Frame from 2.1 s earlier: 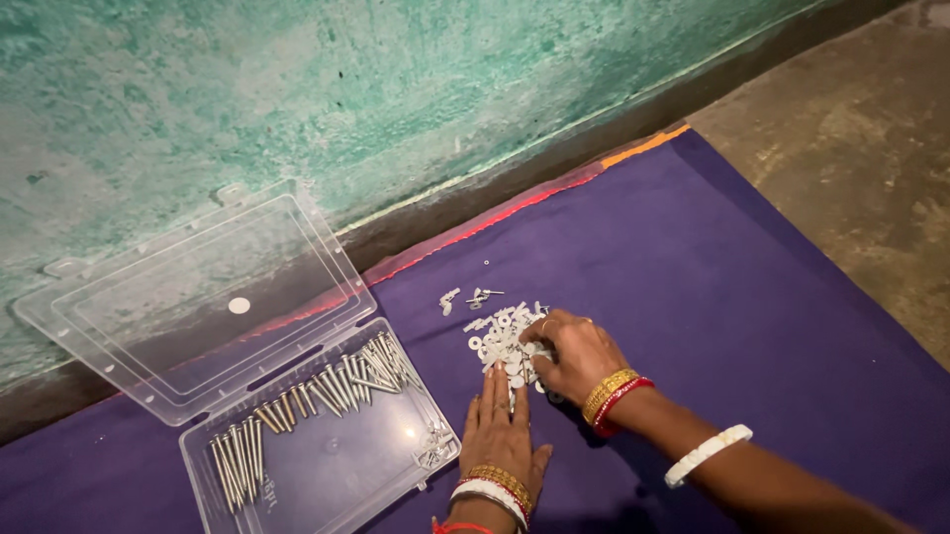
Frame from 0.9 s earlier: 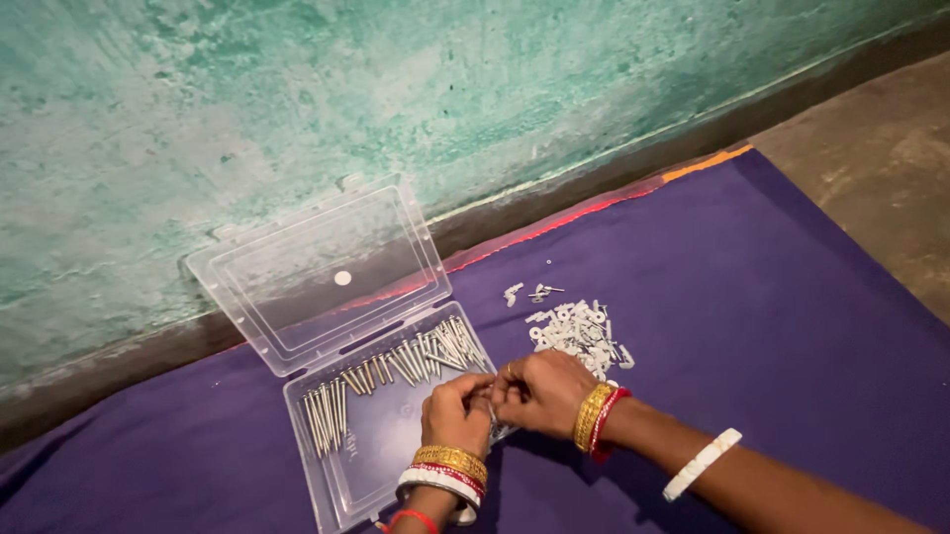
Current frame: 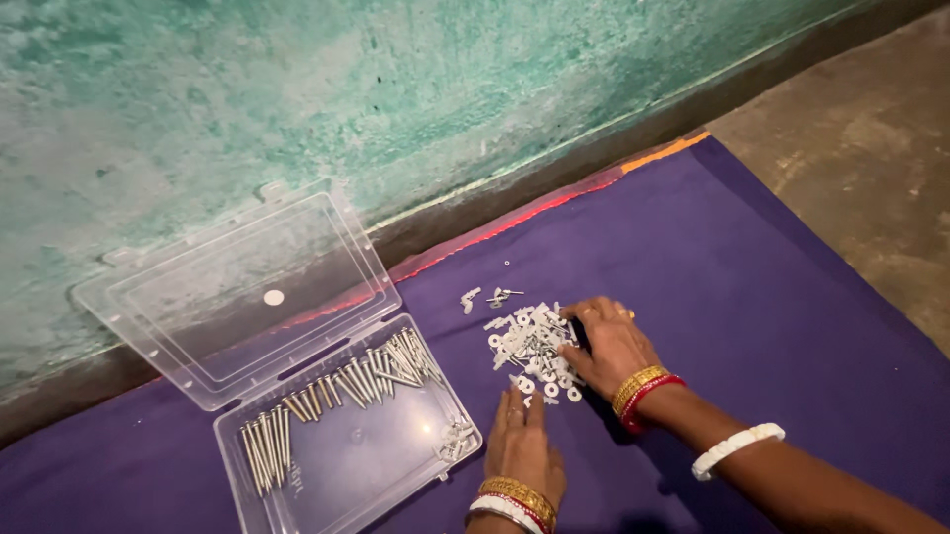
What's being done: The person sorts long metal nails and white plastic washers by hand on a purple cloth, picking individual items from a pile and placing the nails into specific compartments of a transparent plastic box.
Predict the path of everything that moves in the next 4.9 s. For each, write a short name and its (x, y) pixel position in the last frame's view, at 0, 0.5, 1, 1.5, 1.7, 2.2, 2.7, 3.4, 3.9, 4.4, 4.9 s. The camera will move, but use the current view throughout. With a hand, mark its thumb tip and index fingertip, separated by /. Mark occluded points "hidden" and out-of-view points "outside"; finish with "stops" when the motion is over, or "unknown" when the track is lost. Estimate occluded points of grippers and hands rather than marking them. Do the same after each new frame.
pile of white washers, wall plugs and screws: (534, 349) (519, 350) (539, 351) (532, 358) (532, 358) (532, 358) (532, 358) (524, 358) (555, 333) (540, 361) (541, 358)
small white plastic piece: hidden hidden (550, 331) (526, 347) (480, 371) (448, 440) hidden hidden hidden hidden hidden
left hand: (551, 452)/(530, 391) (556, 453)/(529, 378) (549, 446)/(530, 375) (530, 398)/(514, 358) (474, 381)/(463, 348) (443, 436)/(444, 417) (536, 435)/(542, 411) (570, 461)/(531, 390) (570, 453)/(540, 395) (568, 456)/(535, 387) (567, 457)/(534, 386)
right hand: (563, 347)/(568, 314) (534, 352)/(515, 329) (557, 334)/(553, 323) (539, 352)/(536, 345) (490, 377)/(494, 375) (468, 446)/(455, 441) (586, 369)/(591, 325) (564, 345)/(539, 325) (473, 363)/(462, 311) (550, 367)/(549, 341) (560, 386)/(554, 352)

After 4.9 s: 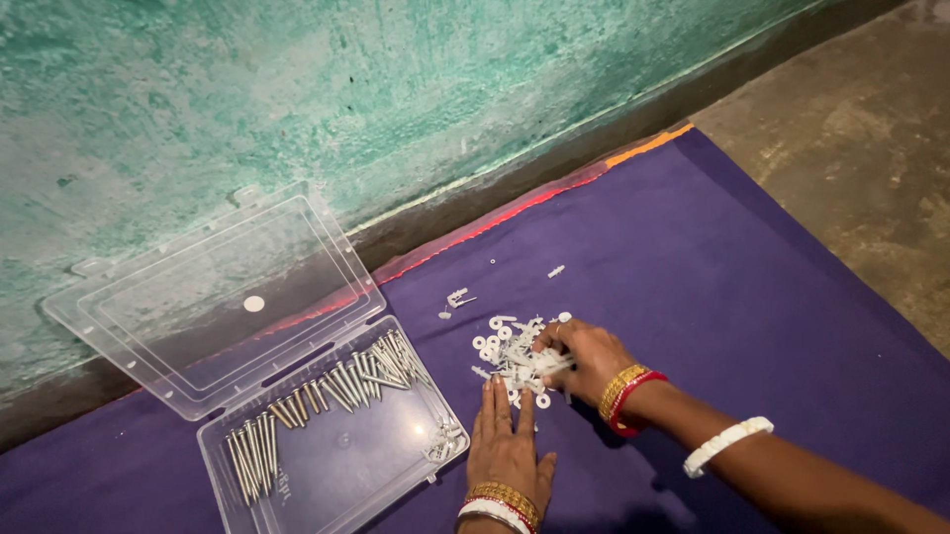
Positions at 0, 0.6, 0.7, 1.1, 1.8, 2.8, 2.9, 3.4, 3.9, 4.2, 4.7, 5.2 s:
pile of white washers, wall plugs and screws: (525, 357) (514, 358) (512, 359) (516, 359) (516, 359) (520, 358) (526, 358) (505, 361) (513, 361) (521, 361) (531, 363) (519, 351)
small white plastic piece: hidden hidden (533, 360) (533, 356) (432, 438) hidden hidden hidden hidden hidden hidden hidden
left hand: (554, 457)/(521, 386) (551, 456)/(518, 387) (549, 453)/(515, 386) (547, 439)/(515, 390) (410, 422)/(412, 412) (552, 468)/(524, 398) (555, 463)/(524, 393) (561, 460)/(520, 385) (558, 456)/(521, 398) (557, 456)/(519, 386) stops
right hand: (547, 385)/(540, 350) (544, 367)/(527, 345) (544, 362)/(539, 353) (540, 362)/(545, 353) (454, 437)/(447, 426) (546, 341)/(541, 319) (559, 310)/(555, 275) (522, 329)/(509, 321) (473, 351)/(468, 340) (533, 371)/(527, 353) (552, 399)/(539, 349) (536, 367)/(527, 351)

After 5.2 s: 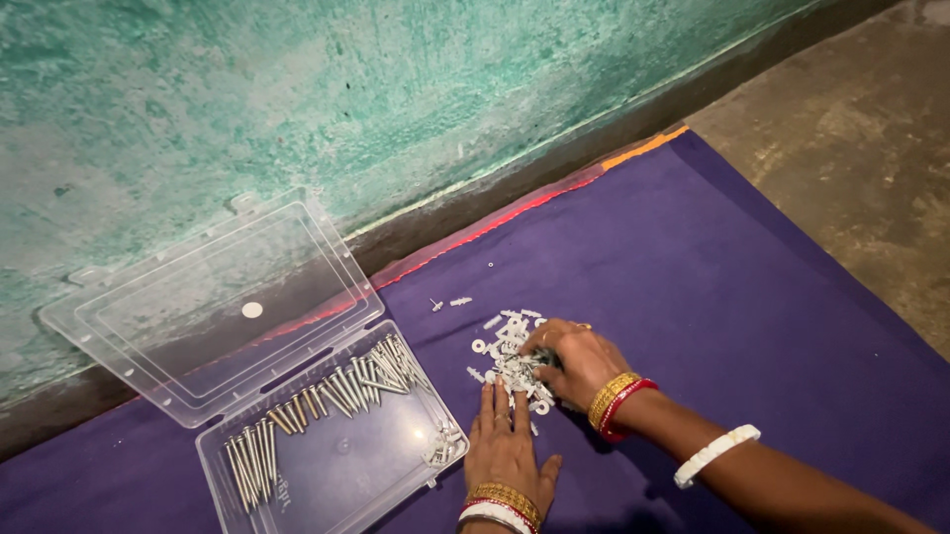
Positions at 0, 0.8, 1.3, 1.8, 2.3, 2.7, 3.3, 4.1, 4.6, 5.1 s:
pile of white washers, wall plugs and screws: (515, 356) (518, 358) (499, 389) (499, 389) (505, 366) (515, 363) (505, 355) (497, 357) (498, 366) (498, 366)
small white plastic piece: hidden (534, 364) (491, 354) (427, 441) hidden hidden hidden hidden hidden hidden
small white plastic piece: hidden hidden hidden hidden hidden hidden hidden hidden (508, 364) (434, 426)
left hand: (560, 461)/(512, 386) (545, 452)/(512, 398) (478, 402)/(481, 391) (420, 437)/(422, 424) (496, 431)/(508, 419) (579, 480)/(533, 412) (525, 448)/(515, 381) (527, 453)/(508, 390) (507, 422)/(505, 398) (410, 428)/(417, 426)
right hand: (534, 372)/(525, 356) (536, 374)/(546, 357) (500, 357)/(500, 346) (443, 448)/(439, 439) (534, 401)/(540, 319) (532, 384)/(531, 363) (543, 349)/(528, 338) (523, 379)/(533, 370) (512, 365)/(523, 353) (446, 428)/(440, 421)

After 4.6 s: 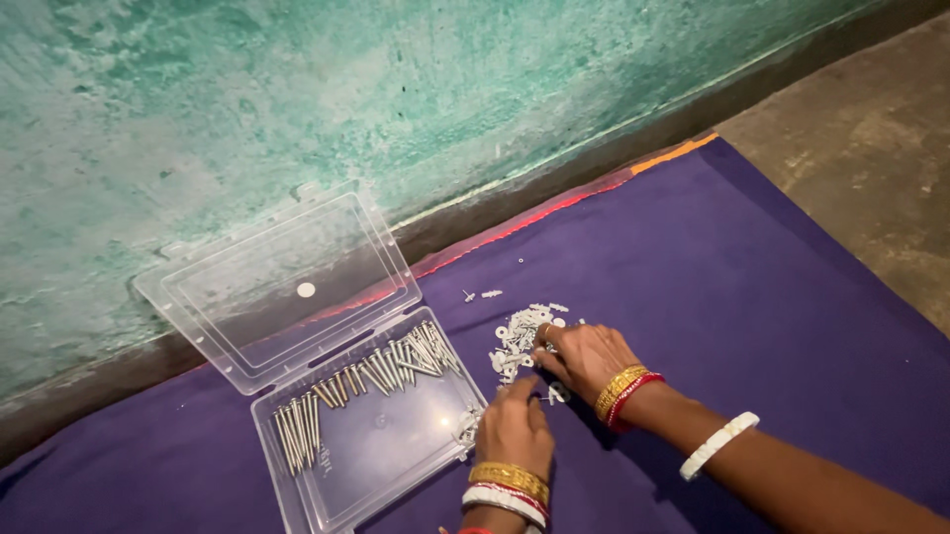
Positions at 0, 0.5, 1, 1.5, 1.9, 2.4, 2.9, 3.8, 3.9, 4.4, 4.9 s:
pile of white washers, wall plugs and screws: (524, 343) (524, 343) (521, 344) (528, 345) (522, 351) (530, 364) (522, 356) (537, 359) (537, 359) (537, 359) (529, 360)
small white plastic piece: (534, 353) (464, 406) hidden hidden hidden hidden hidden hidden hidden hidden hidden
left hand: (532, 407)/(531, 385) (440, 408)/(447, 406) (502, 394)/(508, 384) (580, 458)/(536, 407) (584, 442)/(534, 383) (586, 437)/(539, 392) (587, 447)/(539, 386) (585, 433)/(536, 374) stops
right hand: (538, 354)/(549, 344) (476, 406)/(470, 401) (533, 359)/(530, 334) (557, 368)/(549, 339) (545, 346)/(533, 322) (470, 338)/(444, 307) (538, 355)/(533, 335) (532, 276)/(505, 254) (541, 282)/(515, 263) (555, 329)/(556, 325) (564, 378)/(553, 364)

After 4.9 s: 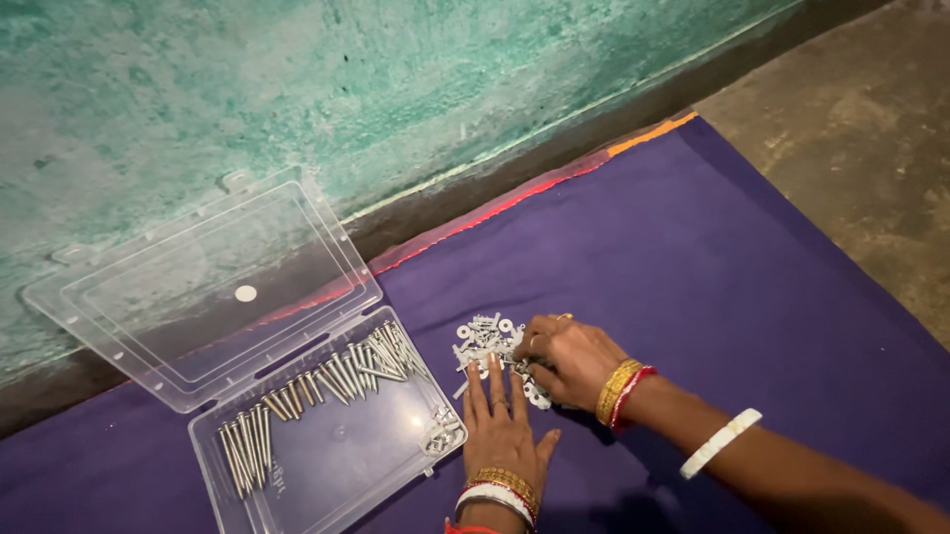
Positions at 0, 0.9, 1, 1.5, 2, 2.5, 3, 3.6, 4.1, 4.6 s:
metal nail: hidden hidden (504, 345) (416, 373) (322, 405) (292, 395) hidden hidden hidden hidden
left hand: (558, 429)/(510, 366) (527, 412)/(504, 360) (522, 407)/(503, 356) (422, 383)/(404, 354) (318, 425)/(316, 401) (304, 427)/(283, 389) (476, 401)/(488, 377) (544, 455)/(509, 389) stops
right hand: (534, 368)/(523, 354) (518, 354)/(517, 336) (512, 352)/(511, 332) (430, 374)/(418, 361) (338, 402)/(329, 402) (314, 411)/(289, 392) (507, 319)/(504, 301) (528, 354)/(530, 320) (534, 372)/(538, 360) (535, 361)/(528, 342)

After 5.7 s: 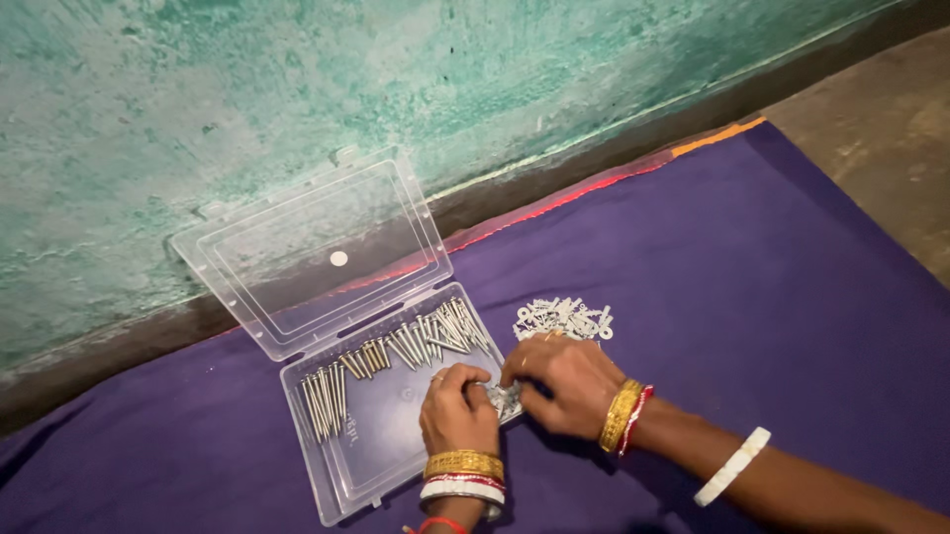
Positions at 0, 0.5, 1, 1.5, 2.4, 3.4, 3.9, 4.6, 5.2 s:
pile of white washers, wall plugs and screws: (564, 322) (560, 337) (569, 331) (576, 342) (591, 323) (579, 341) (575, 341) (564, 318) (564, 318)
small white plastic piece: hidden hidden hidden (582, 345) (516, 352) hidden hidden hidden hidden
small white plastic piece: hidden hidden hidden hidden hidden hidden (592, 346) (542, 345) (506, 380)
left hand: (474, 385)/(480, 381) (581, 435)/(573, 384) (588, 445)/(565, 399) (590, 440)/(566, 377) (495, 361)/(495, 345) (614, 445)/(592, 380) (603, 427)/(573, 358) (536, 364)/(530, 335) (492, 385)/(495, 368)
right hand: (525, 388)/(515, 381) (606, 340)/(593, 325) (524, 359)/(515, 341) (589, 355)/(586, 337) (514, 361)/(516, 346) (610, 343)/(611, 328) (594, 355)/(595, 340) (548, 345)/(539, 337) (520, 378)/(509, 371)

